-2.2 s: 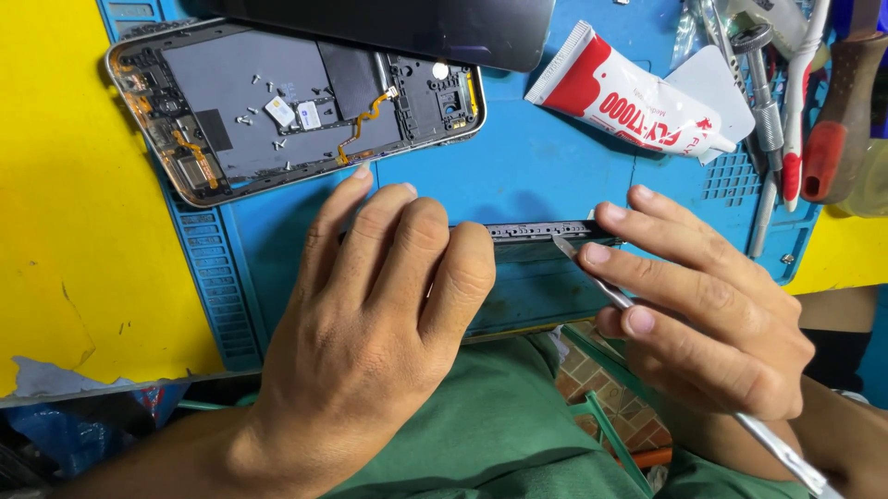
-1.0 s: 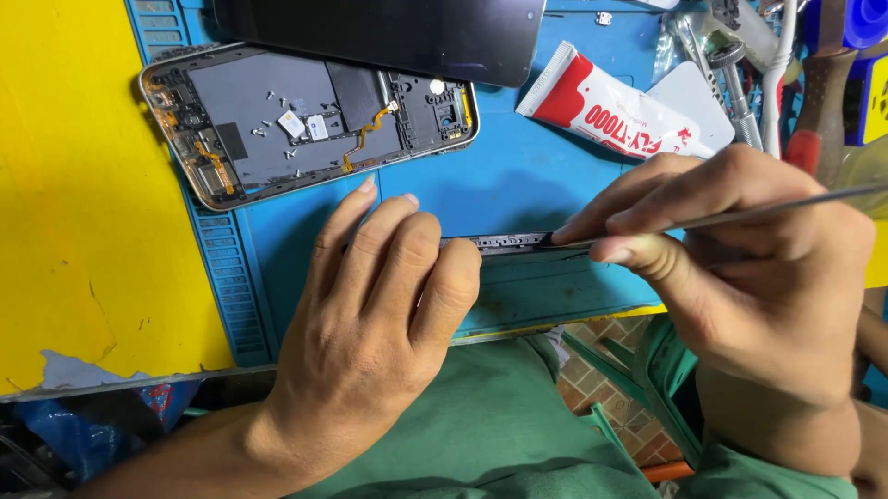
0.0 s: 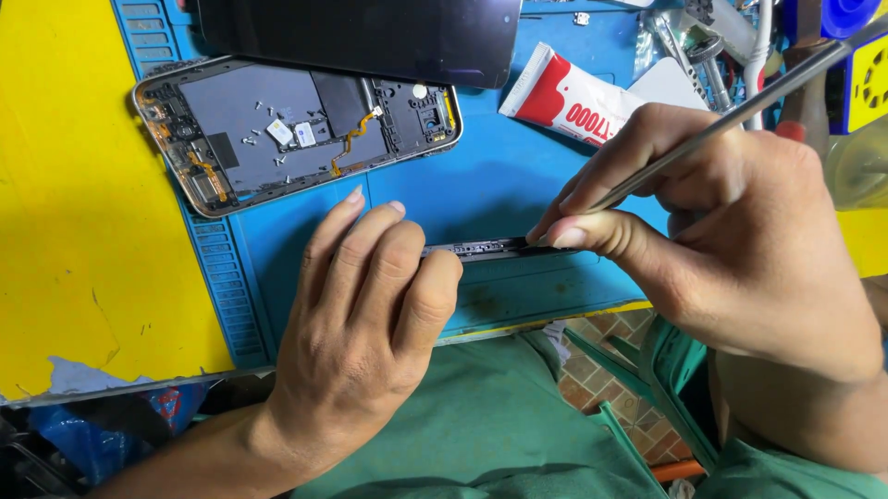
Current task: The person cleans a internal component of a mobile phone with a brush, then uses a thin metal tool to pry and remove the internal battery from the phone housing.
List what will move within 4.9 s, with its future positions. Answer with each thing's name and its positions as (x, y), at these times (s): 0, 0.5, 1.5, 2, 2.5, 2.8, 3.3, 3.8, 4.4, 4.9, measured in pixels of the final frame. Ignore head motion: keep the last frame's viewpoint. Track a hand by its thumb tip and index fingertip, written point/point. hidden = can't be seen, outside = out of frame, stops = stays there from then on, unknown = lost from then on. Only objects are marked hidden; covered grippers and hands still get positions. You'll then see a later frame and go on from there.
left hand: (429, 255)/(440, 261) (436, 254)/(446, 257) (439, 267)/(449, 269) (450, 270)/(456, 267) (451, 274)/(453, 271) (449, 268)/(455, 269) (453, 241)/(459, 248) (440, 242)/(451, 249) (444, 236)/(450, 247) (439, 228)/(446, 239)
right hand: (550, 225)/(552, 233) (555, 238)/(566, 227) (535, 230)/(548, 233) (531, 212)/(557, 204) (533, 219)/(557, 214) (530, 225)/(557, 220) (542, 212)/(558, 214) (572, 262)/(614, 253) (570, 282)/(585, 274) (659, 333)/(658, 310)

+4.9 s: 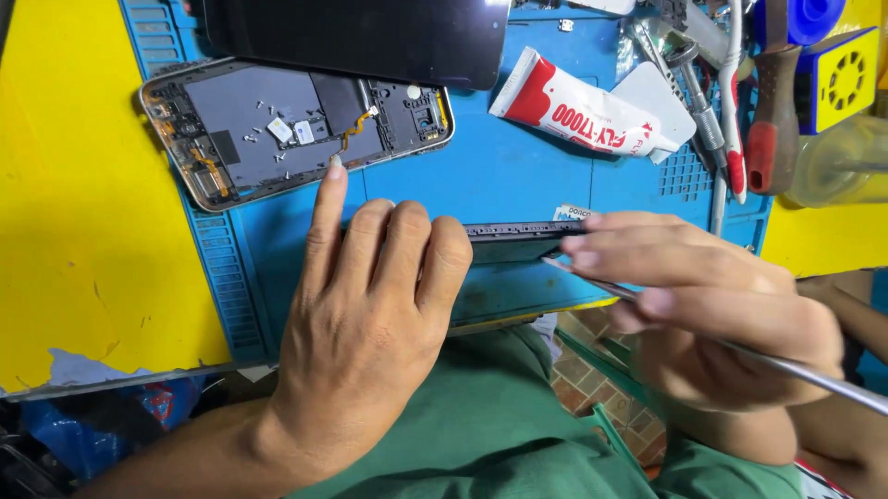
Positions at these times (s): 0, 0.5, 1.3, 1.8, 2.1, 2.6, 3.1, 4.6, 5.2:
left hand: (430, 225)/(437, 236) (416, 223)/(437, 241) (415, 226)/(432, 238) (416, 231)/(433, 248) (411, 240)/(431, 251) (412, 251)/(433, 260) (453, 272)/(457, 265) (481, 313)/(476, 313) (479, 324)/(480, 340)
right hand: (643, 325)/(642, 303) (616, 295)/(638, 291) (573, 285)/(599, 277) (592, 241)/(623, 232) (587, 229)/(598, 220) (559, 226)/(564, 216) (567, 227)/(570, 224) (657, 347)/(660, 324) (610, 379)/(603, 361)

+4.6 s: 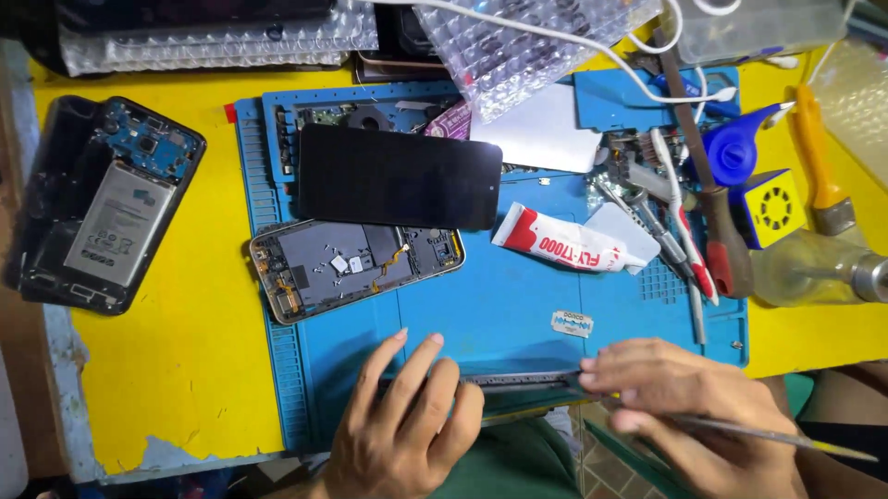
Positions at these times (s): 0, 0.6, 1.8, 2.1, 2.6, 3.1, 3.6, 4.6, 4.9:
left hand: (473, 391)/(469, 391) (472, 401)/(474, 416) (466, 395)/(471, 415) (470, 397)/(472, 412) (470, 386)/(473, 400) (473, 385)/(475, 395) stops
right hand: (614, 420)/(614, 399) (587, 453)/(580, 435) (549, 403)/(555, 397) (547, 395)/(558, 394) (551, 379)/(558, 382) (546, 372)/(559, 376) (552, 376)/(560, 367) stops

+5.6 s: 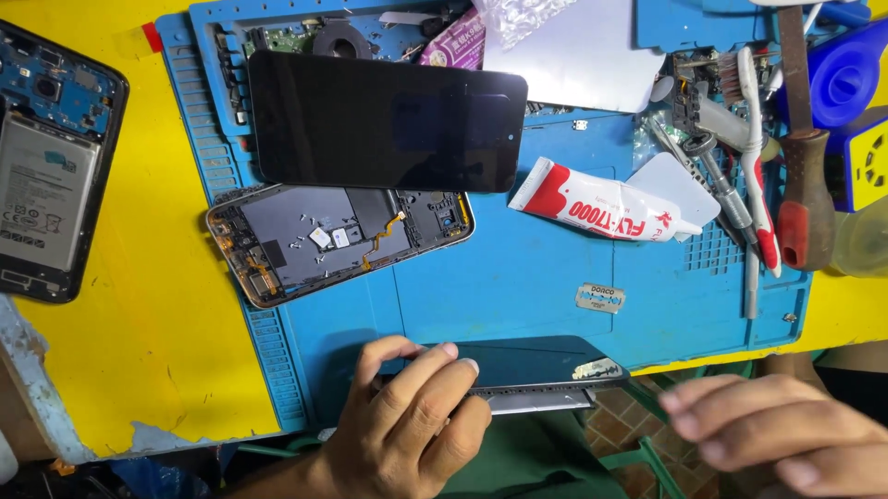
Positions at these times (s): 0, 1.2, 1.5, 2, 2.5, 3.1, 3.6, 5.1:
left hand: (479, 389)/(477, 404) (499, 417)/(477, 445) (508, 484)/(492, 477) (492, 400)/(465, 247) (502, 362)/(470, 241) (495, 360)/(465, 234) (484, 354)/(457, 224) (485, 375)/(455, 246)
right hand: (814, 484)/(780, 479) (534, 340)/(530, 304) (509, 317)/(516, 272) (480, 396)/(458, 270) (483, 372)/(448, 246) (490, 364)/(444, 323) (494, 360)/(463, 324) (481, 356)/(516, 344)

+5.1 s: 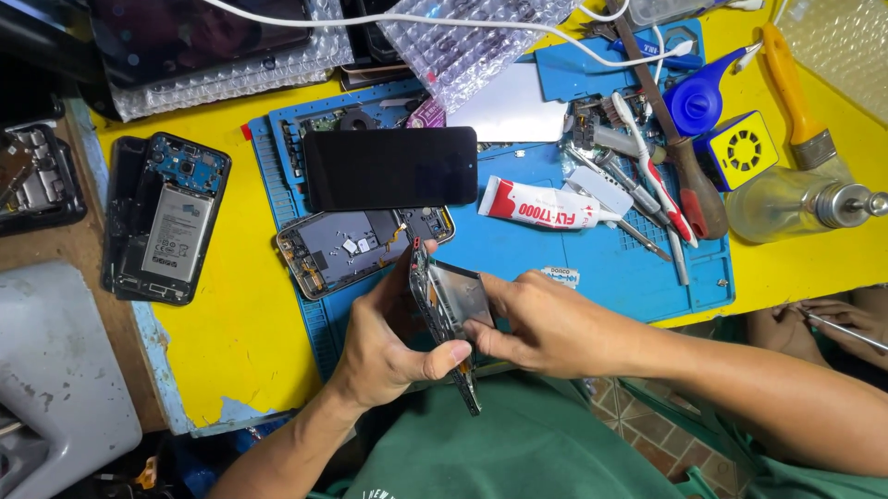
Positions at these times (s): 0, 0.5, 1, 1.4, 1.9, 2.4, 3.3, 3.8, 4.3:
left hand: (463, 345)/(433, 246) (460, 348)/(433, 248) (453, 336)/(431, 246) (475, 356)/(427, 248) (475, 377)/(450, 268) (469, 381)/(454, 279) (460, 389)/(456, 290) (451, 395)/(453, 298) (425, 399)/(455, 301)
right hand: (464, 336)/(495, 325) (465, 335)/(494, 329) (460, 329)/(473, 326) (459, 325)/(431, 252) (468, 343)/(474, 336) (474, 349)/(519, 355) (482, 353)/(527, 360) (486, 353)/(513, 355) (503, 351)/(497, 358)

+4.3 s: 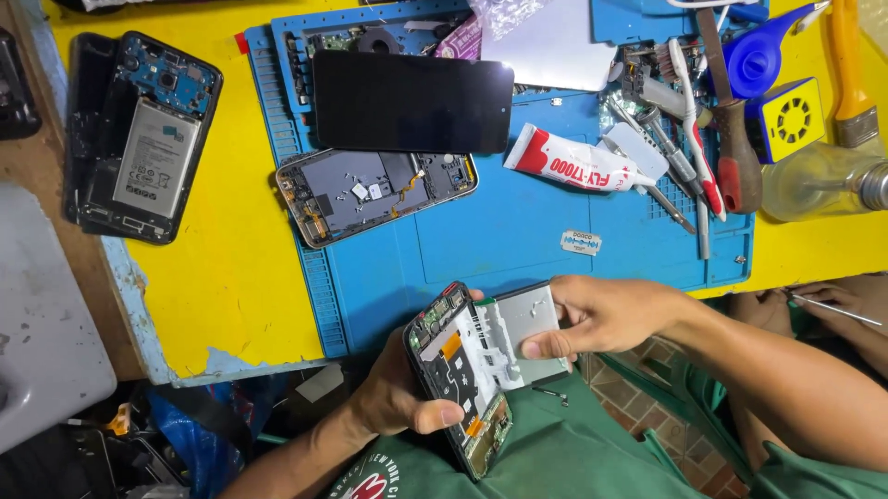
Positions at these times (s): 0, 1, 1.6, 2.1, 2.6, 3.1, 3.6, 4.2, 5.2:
left hand: (456, 410)/(482, 298) (187, 389)/(278, 304) (219, 378)/(323, 287) (364, 357)/(435, 297) (405, 371)/(472, 309) (433, 387)/(466, 343) (405, 485)/(323, 252) (356, 320)/(479, 291) (413, 290)/(492, 296)
right hand: (531, 354)/(518, 357) (372, 227)/(365, 183) (373, 194)/(372, 157) (430, 433)/(418, 417) (545, 466)/(529, 438) (508, 389)/(467, 336) (486, 355)/(483, 324) (506, 392)/(489, 360) (495, 375)/(492, 359)

